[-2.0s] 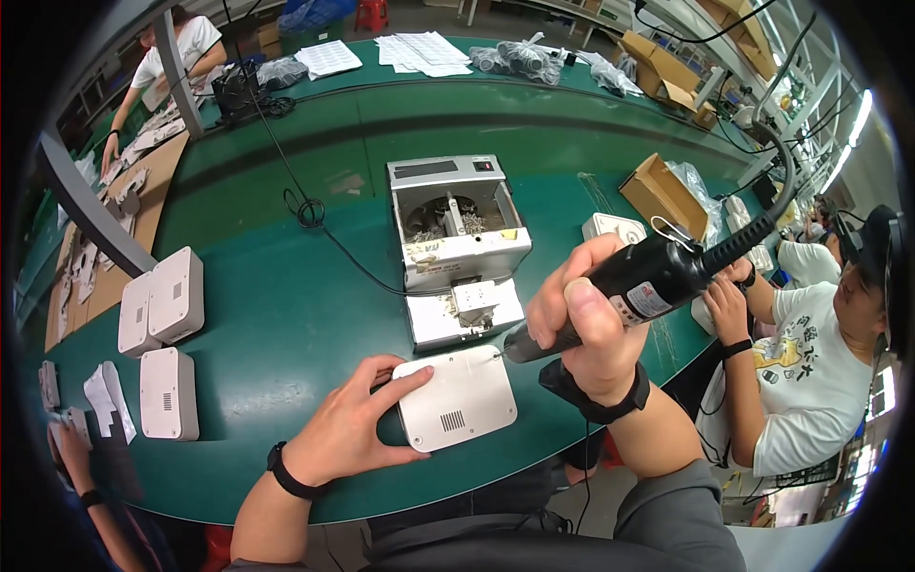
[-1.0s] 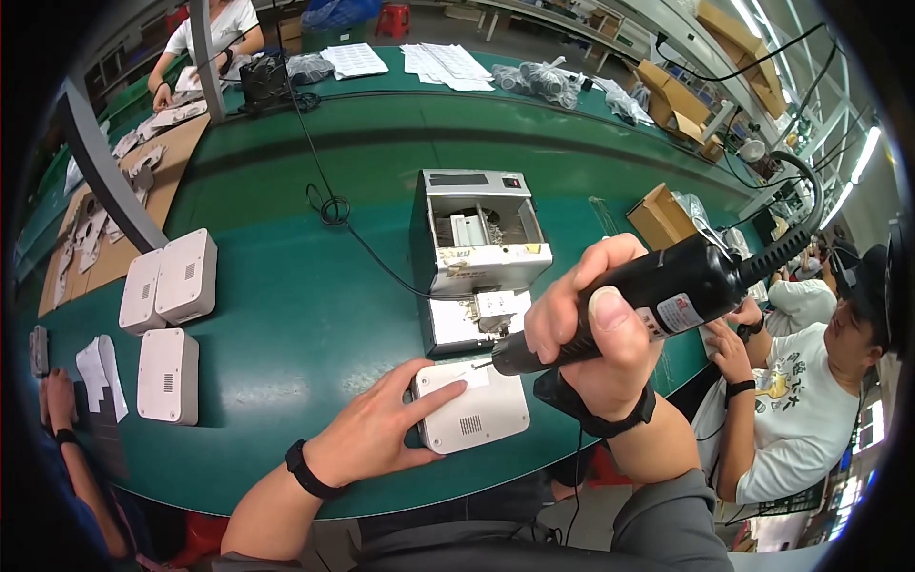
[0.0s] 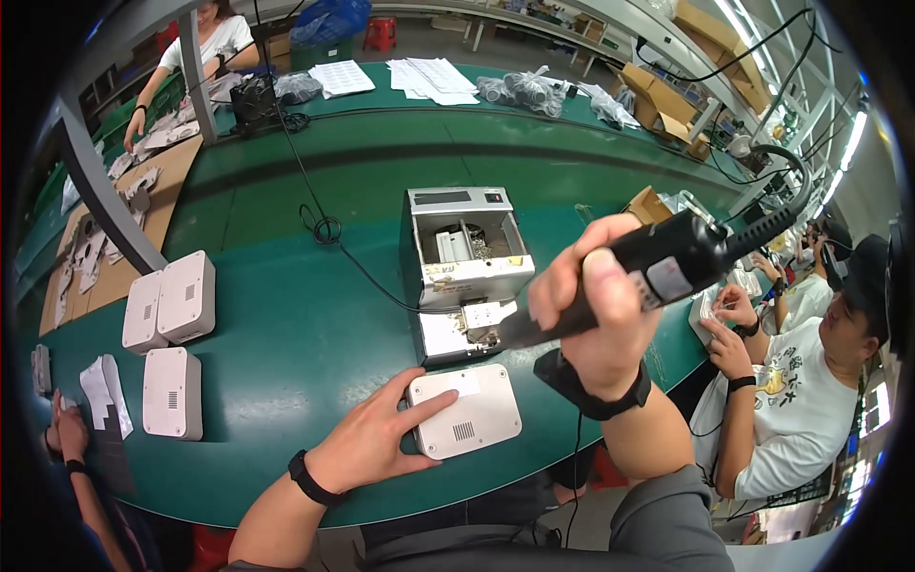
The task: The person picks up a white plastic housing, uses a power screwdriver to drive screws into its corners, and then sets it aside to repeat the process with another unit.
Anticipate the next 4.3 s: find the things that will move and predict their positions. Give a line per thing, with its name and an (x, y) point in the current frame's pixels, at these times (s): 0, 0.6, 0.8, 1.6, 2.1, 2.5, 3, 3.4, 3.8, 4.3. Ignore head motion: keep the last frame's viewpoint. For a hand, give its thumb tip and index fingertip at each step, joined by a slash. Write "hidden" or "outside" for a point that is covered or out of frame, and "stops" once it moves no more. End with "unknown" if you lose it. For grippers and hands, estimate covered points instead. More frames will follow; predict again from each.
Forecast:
black power screwdriver: (622, 282) (554, 340) (526, 334) (608, 294) (617, 316) (630, 379) (620, 376) (625, 285) (617, 387) (575, 432)
white plastic housing: (463, 410) (461, 413) (461, 412) (447, 401) stops
left hand: (433, 461)/(458, 396) (431, 457)/(455, 395) (432, 459)/(453, 399) (418, 453)/(441, 391) (415, 448)/(439, 384) stops
right hand: (579, 263)/(572, 248) (494, 349)/(502, 303) (445, 357)/(469, 311) (564, 275)/(556, 255) (584, 288)/(573, 280) (622, 380)/(603, 345) (596, 382)/(588, 354) (615, 247)/(591, 239) (630, 363)/(598, 338) (544, 455)/(550, 392)

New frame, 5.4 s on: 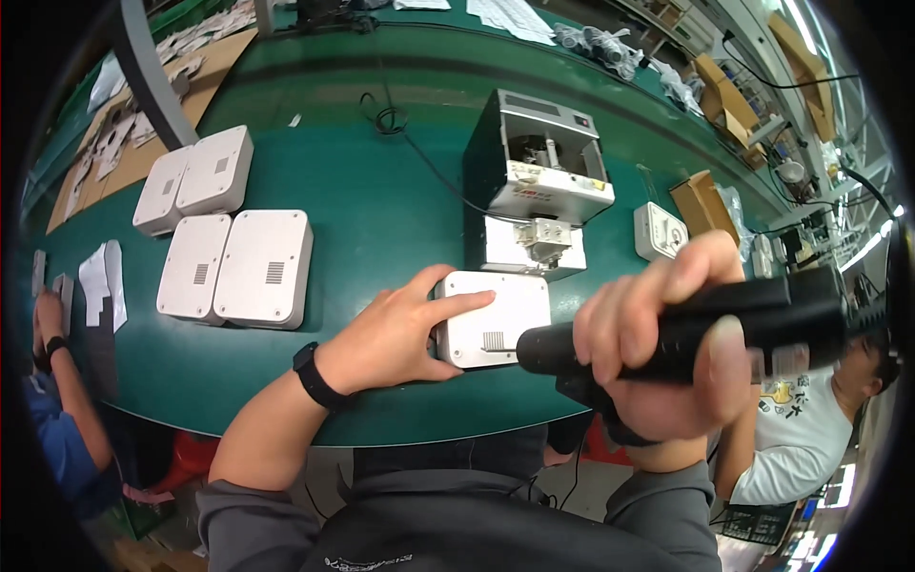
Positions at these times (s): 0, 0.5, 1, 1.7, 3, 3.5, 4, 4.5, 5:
black power screwdriver: (686, 332) (605, 331) (572, 360) (719, 439) (687, 445) (690, 429) (676, 380) (672, 381) (688, 377)
white plastic housing: (493, 319) (480, 322) (483, 321) (527, 328) (692, 291) (740, 299) stops
white plastic housing: (265, 267) (265, 267) (265, 267) (265, 267) (265, 267) (265, 267) (312, 274) (444, 354) (442, 348)
left hand: (451, 368)/(492, 299) (453, 371)/(494, 299) (454, 370)/(495, 299) (466, 370)/(481, 299) (649, 309)/(667, 253) (657, 348)/(667, 296) (331, 328)/(305, 259) (414, 409)/(444, 326) (392, 408)/(424, 329)
right hand: (733, 320)/(687, 271) (599, 332)/(584, 270) (583, 380)/(579, 304) (716, 486)/(742, 410) (666, 463)/(685, 429) (683, 435)/(676, 408) (689, 365)/(682, 353) (699, 358)/(691, 352) (705, 356)/(695, 354)

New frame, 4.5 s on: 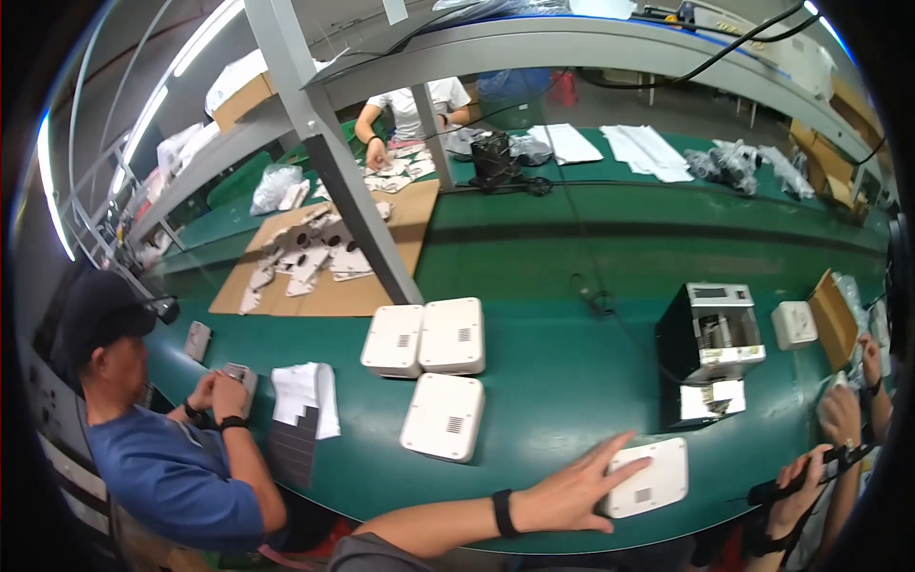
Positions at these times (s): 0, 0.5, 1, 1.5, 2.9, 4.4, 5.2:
black power screwdriver: (801, 476) (809, 470) (809, 447) (821, 349) (807, 376) (807, 379) (815, 377)
white plastic housing: (645, 476) (642, 472) (650, 470) (698, 460) (686, 451) (706, 456) (710, 454)
left hand: (612, 517)/(648, 456) (597, 516)/(632, 459) (606, 513)/(645, 453) (654, 499)/(696, 444) (639, 492)/(686, 434) (664, 495)/(707, 439) (667, 492)/(708, 439)
right hand: (821, 453)/(816, 449) (822, 450)/(816, 451) (807, 432)/(806, 425) (807, 330)/(797, 325) (801, 365)/(791, 357) (795, 368)/(786, 356) (798, 369)/(795, 354)

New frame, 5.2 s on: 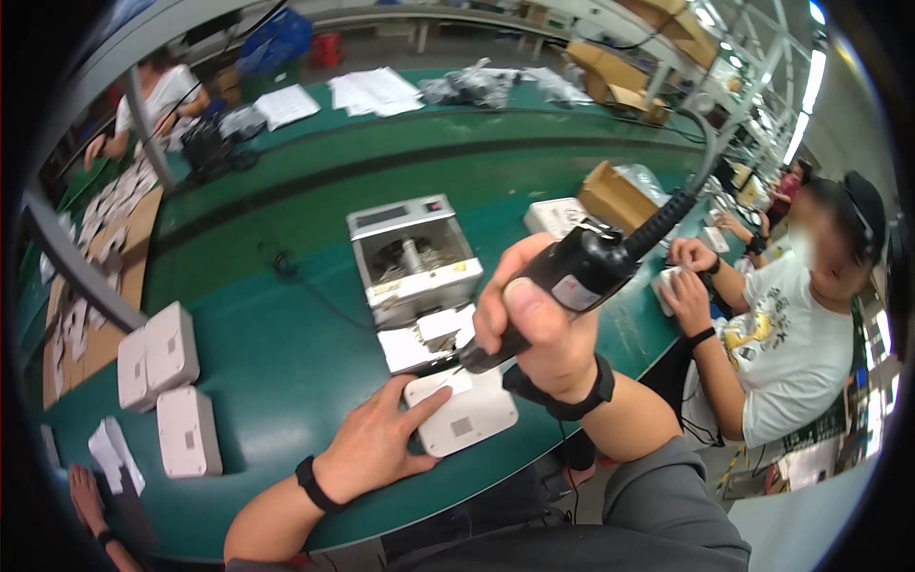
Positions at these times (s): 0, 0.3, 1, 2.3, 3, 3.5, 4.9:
black power screwdriver: (550, 297) (594, 288) hidden (574, 269) (496, 331) (471, 363) (653, 358)
left hand: (433, 459)/(450, 392) (428, 467)/(446, 400) (404, 470)/(414, 394) (436, 461)/(449, 392) (433, 457)/(445, 391) (432, 463)/(443, 401) (426, 456)/(442, 392)
right hand: (507, 295)/(503, 273) (551, 282)/(556, 275) (648, 188)/(624, 178) (560, 254)/(531, 237) (493, 338)/(461, 299) (429, 394)/(435, 339) (638, 366)/(617, 331)

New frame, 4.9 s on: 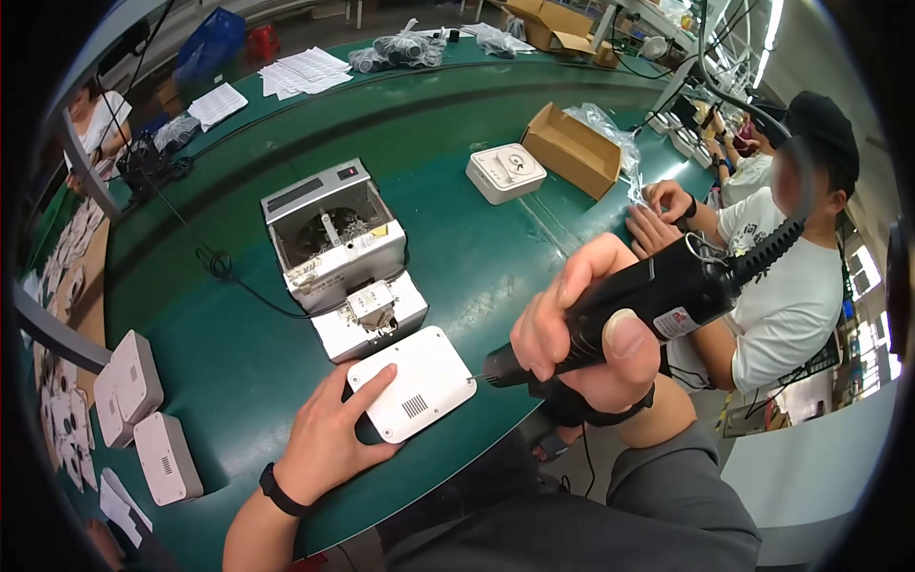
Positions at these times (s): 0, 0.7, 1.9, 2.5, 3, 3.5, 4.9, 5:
black power screwdriver: (622, 312) (601, 329) (449, 251) (520, 409) (494, 415) (428, 221) (422, 473) (501, 478)
white plastic housing: (412, 383) (423, 383) (370, 407) (365, 405) (358, 402) (361, 408) (356, 406) (354, 402)
right hand: (602, 325)/(573, 280) (581, 348)/(553, 307) (406, 219)/(406, 225) (524, 460)/(501, 368) (496, 463)/(477, 372) (401, 190)/(388, 200) (456, 571)/(411, 452) (537, 566)/(474, 461)

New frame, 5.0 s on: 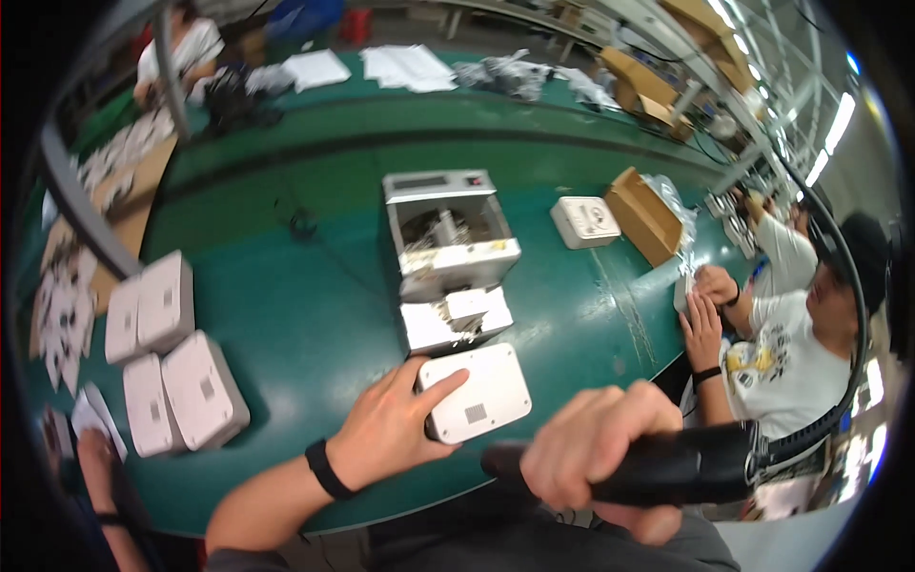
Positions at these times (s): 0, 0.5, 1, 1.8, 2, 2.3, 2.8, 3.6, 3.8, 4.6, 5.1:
black power screwdriver: (629, 465) (623, 503) (652, 445) (530, 379) (538, 386) (535, 387) (612, 397) (625, 341) (667, 314) (644, 308) (616, 312)
white plastic housing: (475, 393) (647, 377) (702, 272) (633, 269) (628, 276) (630, 258) (619, 256) (619, 256) (619, 256) hidden hidden
white plastic housing: (204, 390) (204, 390) (204, 390) (204, 390) (204, 390) (204, 390) (204, 390) (479, 418) (479, 407) (469, 406) hidden
left hand: (453, 444)/(466, 377) (557, 365)/(550, 382) (583, 399)/(576, 386) (532, 460)/(539, 449) (536, 463)/(544, 450) (534, 464)/(542, 451) (523, 499)/(514, 446) (458, 479)/(478, 418) (459, 462)/(462, 395) (438, 459)/(452, 391) unknown
right hand: (643, 539)/(608, 451) (591, 533)/(594, 499) (631, 461)/(623, 438) (610, 294)/(632, 268) (610, 305)/(626, 271) (616, 286)/(637, 254) (635, 389)/(605, 363) (604, 331)/(615, 313) (641, 292)/(642, 274) (622, 292)/(618, 272) (584, 295)/(588, 281)

